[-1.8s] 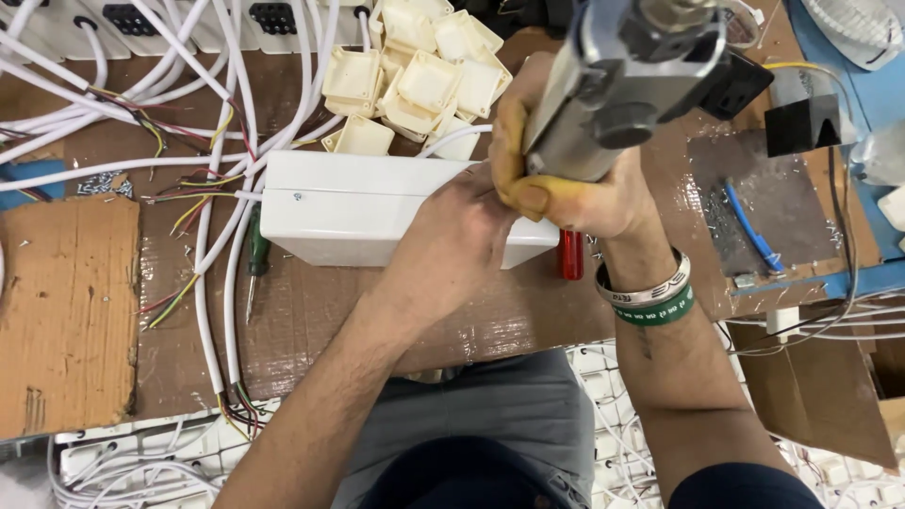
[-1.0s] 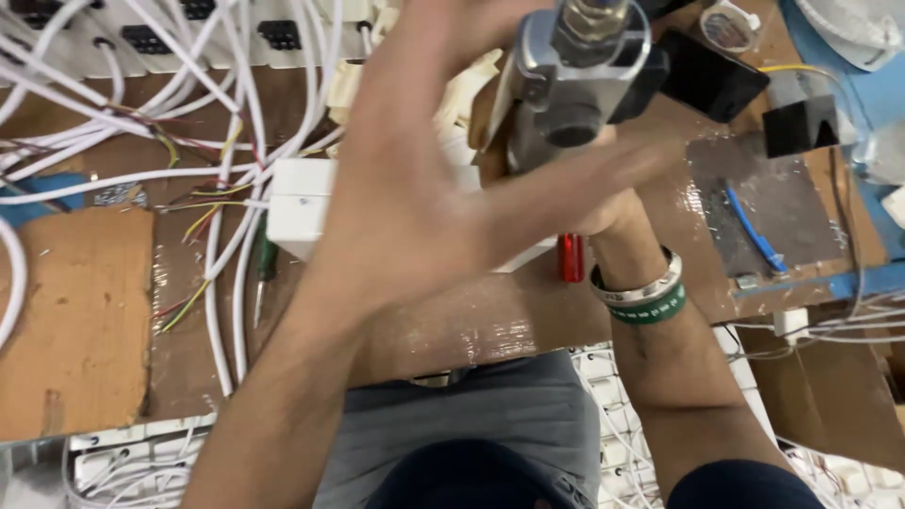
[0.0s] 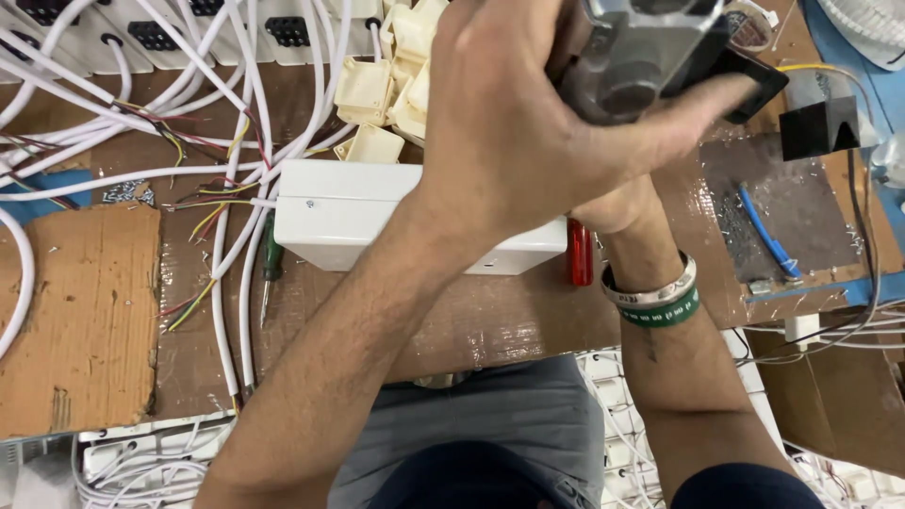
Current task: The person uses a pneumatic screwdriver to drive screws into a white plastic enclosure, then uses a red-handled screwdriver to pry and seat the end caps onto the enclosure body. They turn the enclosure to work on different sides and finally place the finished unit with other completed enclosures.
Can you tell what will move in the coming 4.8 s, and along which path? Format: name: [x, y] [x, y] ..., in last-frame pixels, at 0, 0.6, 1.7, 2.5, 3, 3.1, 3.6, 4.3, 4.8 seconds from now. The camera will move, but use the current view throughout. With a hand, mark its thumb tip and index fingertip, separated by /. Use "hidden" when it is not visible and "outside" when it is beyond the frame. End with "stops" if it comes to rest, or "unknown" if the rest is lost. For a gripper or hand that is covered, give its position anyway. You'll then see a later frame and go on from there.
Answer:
silver pneumatic screwdriver: [615, 85] [601, 81] [573, 96] [579, 92] [571, 66] [574, 67] [571, 69] [567, 66] [563, 93]
left hand: [718, 109]/outside [723, 76]/outside [657, 90]/[641, 20] [652, 85]/outside [646, 79]/outside [667, 60]/outside [682, 55]/[635, 4] [648, 118]/outside [639, 105]/outside
right hand: [519, 204]/[513, 139] [529, 199]/[525, 139] [513, 185]/[509, 136] [520, 162]/[504, 87] [513, 159]/[504, 91] [510, 159]/[502, 94] [519, 214]/[515, 176] [516, 239]/[514, 211] [502, 164]/[503, 123]

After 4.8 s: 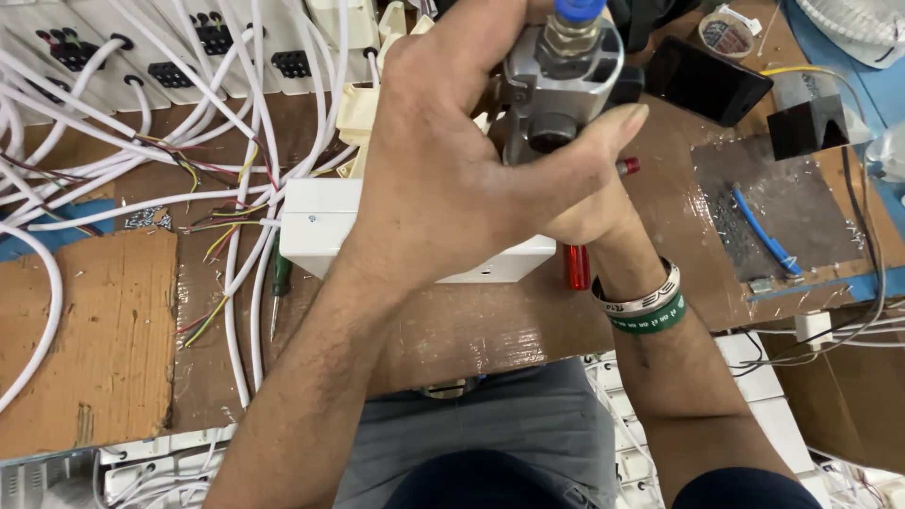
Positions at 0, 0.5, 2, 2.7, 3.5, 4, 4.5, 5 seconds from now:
silver pneumatic screwdriver: [554, 120] [554, 101] [565, 86] [556, 102] [573, 83] [574, 81] [581, 76] [574, 83]
left hand: [614, 132]/[577, 42] [622, 113]/[600, 50] [638, 104]/[592, 59] [635, 103]/[590, 62] [609, 136]/[570, 49] [602, 140]/[565, 43] [611, 136]/[574, 51] [570, 147]/[557, 60]
right hand: [505, 186]/[503, 148] [505, 187]/[504, 152] [522, 191]/[519, 176] [531, 191]/[530, 166] [527, 194]/[528, 153] [528, 193]/[530, 150] [528, 191]/[531, 142] [531, 192]/[528, 149]

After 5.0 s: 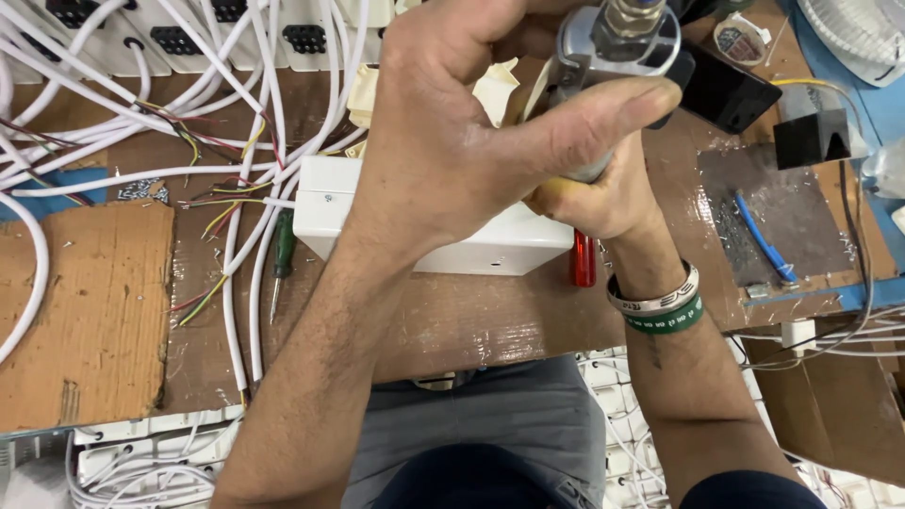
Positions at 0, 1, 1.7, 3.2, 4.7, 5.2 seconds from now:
silver pneumatic screwdriver: [601, 73] [612, 74] [623, 111] [551, 4] outside [258, 10]
white enclosure with cable: [481, 242] [481, 242] [400, 214] [414, 207] [398, 208] [386, 211]
left hand: [607, 136]/[600, 45] [649, 101]/[609, 65] [552, 266]/[522, 192] [275, 141]/[321, 126] [264, 134]/[306, 130] [296, 172]/[293, 150]
right hand: [542, 185]/[541, 141] [536, 167]/[543, 123] [533, 175]/[547, 116] [456, 37]/outside [230, 73]/[191, 15] [231, 91]/[205, 52]

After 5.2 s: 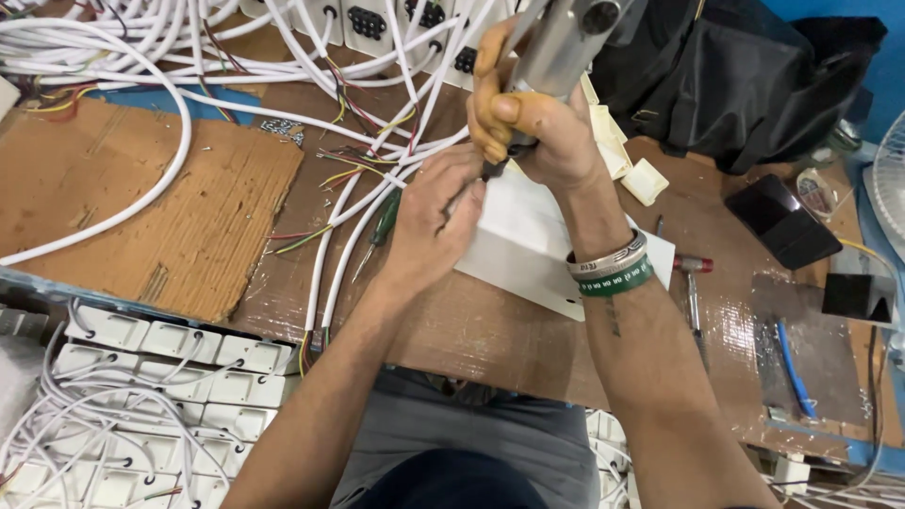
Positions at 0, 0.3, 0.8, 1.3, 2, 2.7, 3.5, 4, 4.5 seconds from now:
silver pneumatic screwdriver: [554, 59] [556, 64] [561, 68] [553, 75] [552, 79] stops
left hand: [475, 180]/[481, 162] [486, 188]/[489, 174] [459, 133]/[471, 171] stops
right hand: [504, 105]/[487, 71] [500, 110]/[487, 75] [494, 113]/[497, 73] [484, 119]/[501, 82] [485, 121]/[496, 79] [486, 123]/[496, 89] [484, 119]/[488, 78] [486, 116]/[495, 87] [486, 118]/[504, 86]

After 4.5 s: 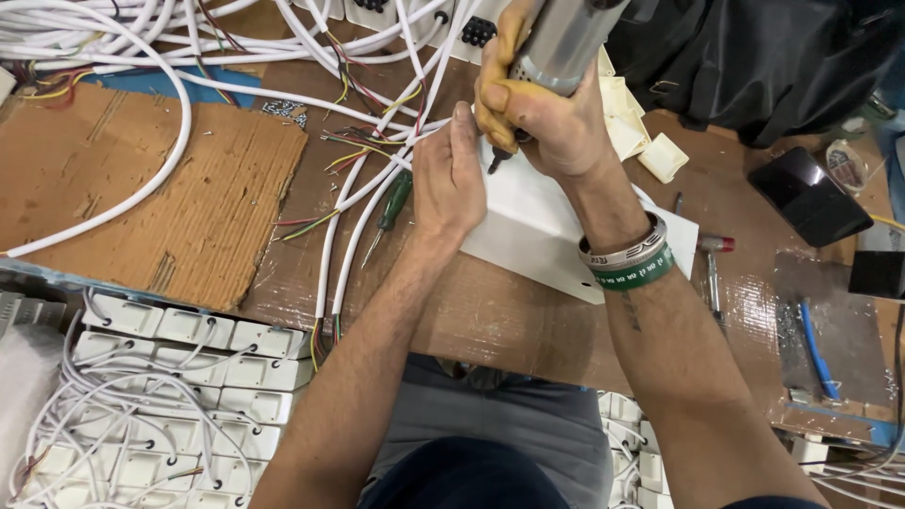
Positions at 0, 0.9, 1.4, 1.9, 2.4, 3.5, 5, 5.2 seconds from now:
silver pneumatic screwdriver: [557, 49] [637, 26] [767, 303] [740, 333] [734, 332] [731, 343] stops
white enclosure with cable: [544, 223] [538, 232] [549, 237] [546, 235] [544, 238] [541, 304] [528, 308] [527, 305]
left hand: [462, 108]/[477, 147] [443, 121]/[485, 141] [435, 124]/[475, 143] [441, 127]/[476, 142] [451, 133]/[474, 145] [397, 232]/[416, 221] [440, 343]/[434, 255] [442, 339]/[428, 270]
right hand: [493, 95]/[512, 60] outside [738, 317]/[793, 297] [721, 348]/[761, 329] [716, 348]/[764, 331] [640, 361]/[638, 330] [547, 386]/[562, 374] [553, 382]/[565, 366]

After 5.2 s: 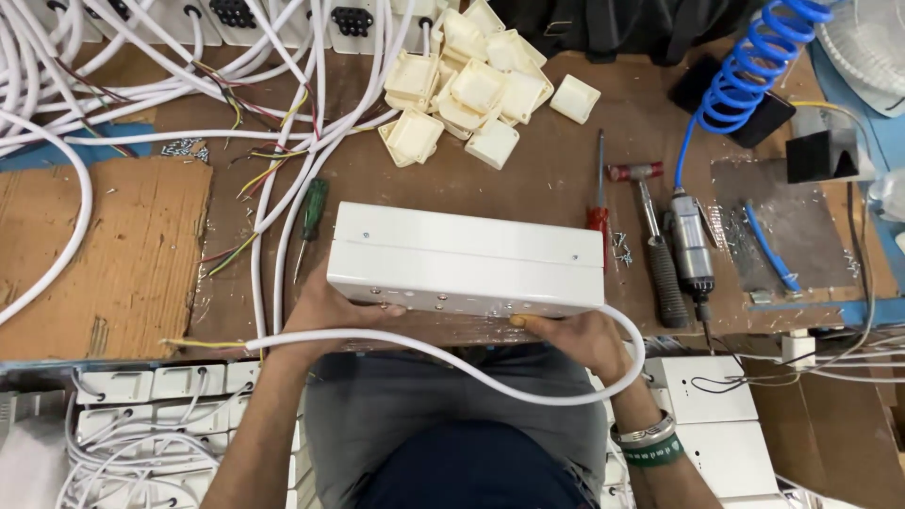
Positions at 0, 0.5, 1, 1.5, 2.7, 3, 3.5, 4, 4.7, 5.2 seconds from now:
white enclosure with cable: [467, 260] [430, 247] [398, 215] [404, 209] stops
cream plastic end cap: [491, 143] [491, 143] [491, 143] [495, 143] [595, 167] [589, 159] [597, 164] [609, 225] [580, 231] [580, 231]
small metal screw: hidden hidden hidden hidden hidden hidden hidden hidden [675, 171] [641, 139]
left hand: [400, 315]/[372, 253] [372, 298]/[342, 263] [364, 352]/[352, 340] [306, 391]/[298, 384] [597, 202]/[584, 126] [599, 182]/[586, 116] [598, 218]/[604, 123] [600, 225]/[616, 176] [667, 177]/[672, 164] [637, 138]/[641, 135]
right hand: [522, 328]/[534, 310] [496, 307]/[520, 252] [490, 295]/[513, 208] [487, 166]/[513, 133] [647, 233]/[650, 222] [626, 237]/[630, 226] [628, 236]/[632, 236] [628, 231]/[640, 232] [671, 175]/[678, 169] [598, 229]/[617, 223]

